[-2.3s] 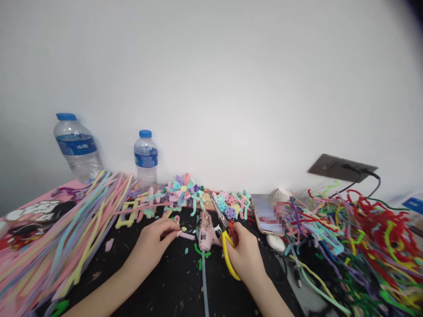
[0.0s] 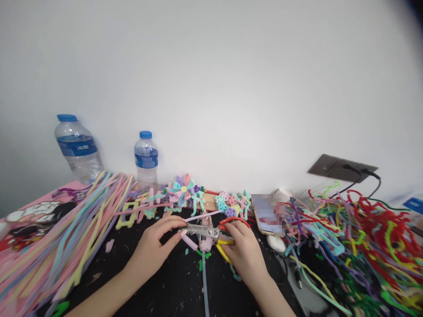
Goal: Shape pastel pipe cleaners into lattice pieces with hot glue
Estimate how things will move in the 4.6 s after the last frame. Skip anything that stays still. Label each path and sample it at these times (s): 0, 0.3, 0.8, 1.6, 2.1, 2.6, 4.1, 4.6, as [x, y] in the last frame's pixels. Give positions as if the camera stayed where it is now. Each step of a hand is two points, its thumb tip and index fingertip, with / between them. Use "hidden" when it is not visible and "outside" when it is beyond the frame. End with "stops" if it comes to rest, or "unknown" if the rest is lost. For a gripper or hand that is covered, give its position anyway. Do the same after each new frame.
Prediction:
scissors with red and yellow handles: [216, 232] [220, 228] [235, 214] [231, 214] stops
short folded lilac pipe cleaner: [189, 241] [183, 226] [187, 237] [199, 258] [196, 252] [200, 252] [202, 242] [195, 230]
long lilac pipe cleaner: [204, 215] [185, 190] [186, 197] [204, 215] [203, 216] [200, 210] [195, 207] [189, 199]
left hand: [182, 231]/[187, 227] [173, 221]/[176, 219] [177, 225]/[178, 229] [186, 249]/[188, 257] [185, 240]/[193, 244] [189, 251]/[193, 253] [185, 240]/[188, 246] [180, 232]/[184, 236]
right hand: [229, 240]/[222, 227] [231, 237]/[227, 222] [248, 227]/[244, 210] [204, 265]/[198, 255] [210, 257]/[203, 256] [209, 255]/[203, 255] [223, 241]/[220, 250] [231, 233]/[229, 239]

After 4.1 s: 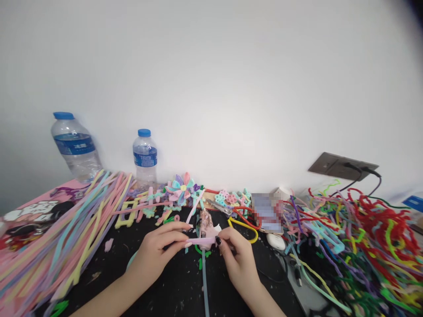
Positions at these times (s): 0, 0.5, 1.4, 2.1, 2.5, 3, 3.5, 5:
pink hot glue gun: [208, 232] [208, 232] [220, 223] [245, 209] [243, 210] [240, 212] [240, 212] [220, 226]
short folded lilac pipe cleaner: [202, 241] [194, 229] [188, 217] [175, 220] [187, 232] [186, 234] [187, 229] [176, 209]
long lilac pipe cleaner: [195, 206] [188, 198] [185, 196] [183, 268] [204, 233] [203, 227] [202, 230] [183, 210]
left hand: [184, 238]/[188, 245] [179, 231]/[183, 235] [175, 223]/[176, 226] [163, 219]/[159, 235] [181, 229]/[179, 244] [180, 231]/[178, 244] [179, 228]/[178, 239] [166, 212]/[165, 227]
right hand: [222, 240]/[220, 249] [231, 231]/[229, 238] [230, 233]/[222, 219] [243, 216]/[240, 223] [241, 217]/[237, 223] [239, 218]/[233, 220] [238, 219]/[232, 219] [228, 235]/[226, 220]

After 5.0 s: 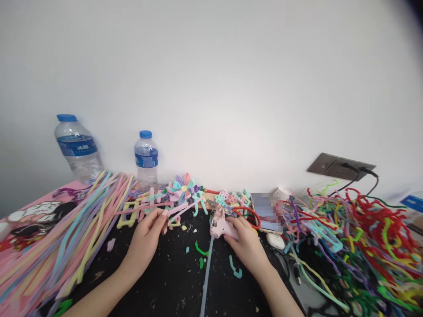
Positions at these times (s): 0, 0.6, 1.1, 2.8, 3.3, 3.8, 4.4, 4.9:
short folded lilac pipe cleaner: [177, 209] [195, 270] [190, 232] [227, 214] [228, 213] [225, 218] [225, 217] [230, 214]
long lilac pipe cleaner: [184, 210] [202, 245] [235, 242] [244, 220] [244, 219] [243, 219] [249, 221] [253, 220]
long teal pipe cleaner piece: hidden [145, 247] hidden hidden [139, 252] [146, 212] [139, 212] [139, 212]
short teal pipe cleaner scrap: [231, 262] [231, 262] [231, 262] [231, 262] [231, 262] [231, 262] [234, 259] [208, 240]
green pipe cleaner scraps: [201, 252] [201, 252] [201, 252] [178, 236] [151, 222] stops
left hand: [167, 212]/[166, 227] [192, 250]/[187, 267] [183, 224]/[180, 238] [176, 232]/[177, 242] [142, 246]/[134, 248] [140, 210]/[146, 203] [222, 261]/[224, 266] [202, 236]/[204, 246]
right hand: [229, 234]/[226, 220] [212, 235]/[207, 249] [236, 221]/[236, 238] [233, 224]/[232, 227] [234, 223]/[233, 226] [234, 224]/[230, 222] [237, 223]/[235, 219] [240, 220]/[238, 218]

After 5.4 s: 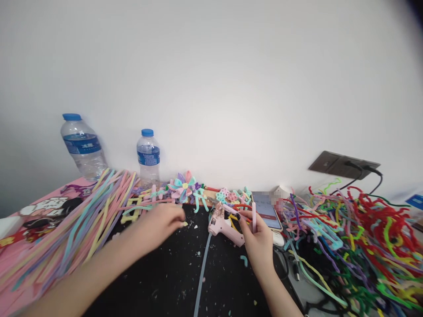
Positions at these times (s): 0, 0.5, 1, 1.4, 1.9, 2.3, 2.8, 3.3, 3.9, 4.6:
short folded lilac pipe cleaner: [231, 210] [236, 207] [230, 210] [223, 215] [216, 219] [202, 233] [194, 236] [189, 232] [187, 230] [186, 229]
long lilac pipe cleaner: [254, 217] [262, 218] [255, 220] [246, 221] [233, 230] [224, 241] [234, 237] [237, 229] [230, 234] [235, 231]
short teal pipe cleaner scrap: [172, 230] [139, 226] stops
left hand: [180, 222]/[181, 227] [243, 267]/[244, 268] [182, 209]/[188, 215] [154, 204]/[152, 205] [175, 228]/[179, 222] [183, 237]/[189, 220] [181, 237]/[188, 235] [176, 233]/[182, 233] [174, 232]/[181, 232] [173, 231]/[179, 231]
right hand: [241, 217]/[239, 215] [247, 215]/[246, 213] [241, 218]/[239, 216] [234, 220]/[232, 219] [228, 226]/[225, 225] [216, 235]/[212, 236] [216, 237]/[216, 223] [220, 229]/[223, 243] [213, 240]/[213, 243] [213, 234]/[213, 224]

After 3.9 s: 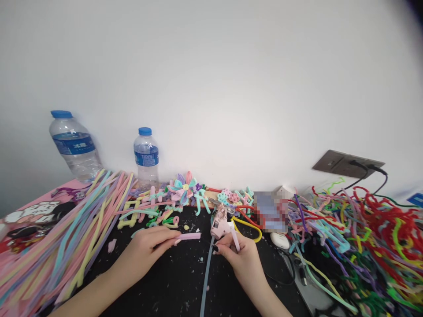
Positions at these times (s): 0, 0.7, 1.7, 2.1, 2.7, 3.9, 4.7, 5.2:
short folded lilac pipe cleaner: [189, 236] [189, 235] [188, 235] [192, 243] [194, 254] [189, 243] stops
long lilac pipe cleaner: [235, 239] [241, 237] [232, 239] [228, 244] [218, 260] [226, 244] [191, 254] [194, 251]
left hand: [176, 238]/[182, 237] [174, 237]/[181, 237] [174, 237]/[181, 236] [178, 244]/[185, 244] [185, 254]/[191, 257] [178, 247]/[185, 238] [193, 250]/[193, 264] [186, 233]/[181, 250]
right hand: [217, 246]/[217, 249] [218, 241]/[217, 229] [212, 249]/[212, 247] [213, 251]/[211, 239] [212, 256]/[206, 256] [219, 242]/[214, 242] [203, 264]/[190, 263] [203, 262]/[199, 257]

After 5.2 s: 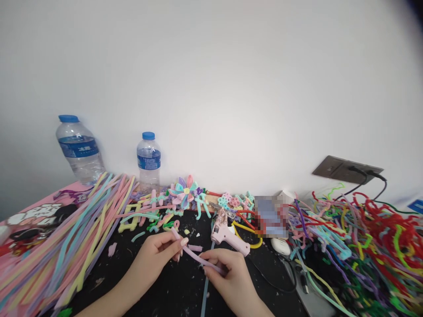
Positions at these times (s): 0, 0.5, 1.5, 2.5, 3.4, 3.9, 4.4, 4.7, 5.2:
long lilac pipe cleaner: [195, 256] [208, 266] [200, 272] [210, 261] [200, 259] [196, 259] stops
left hand: [187, 238]/[181, 255] [192, 254]/[183, 268] outside [186, 257]/[193, 268] [180, 259]/[187, 260] [179, 251]/[182, 253] [180, 251]/[180, 262] [179, 249]/[177, 261] [178, 245]/[180, 254]
right hand: [204, 268]/[200, 262] [199, 276]/[202, 265] [189, 312]/[194, 286] [202, 259]/[209, 263] [205, 256]/[202, 260] [205, 257]/[202, 264] [203, 259]/[199, 262] stops

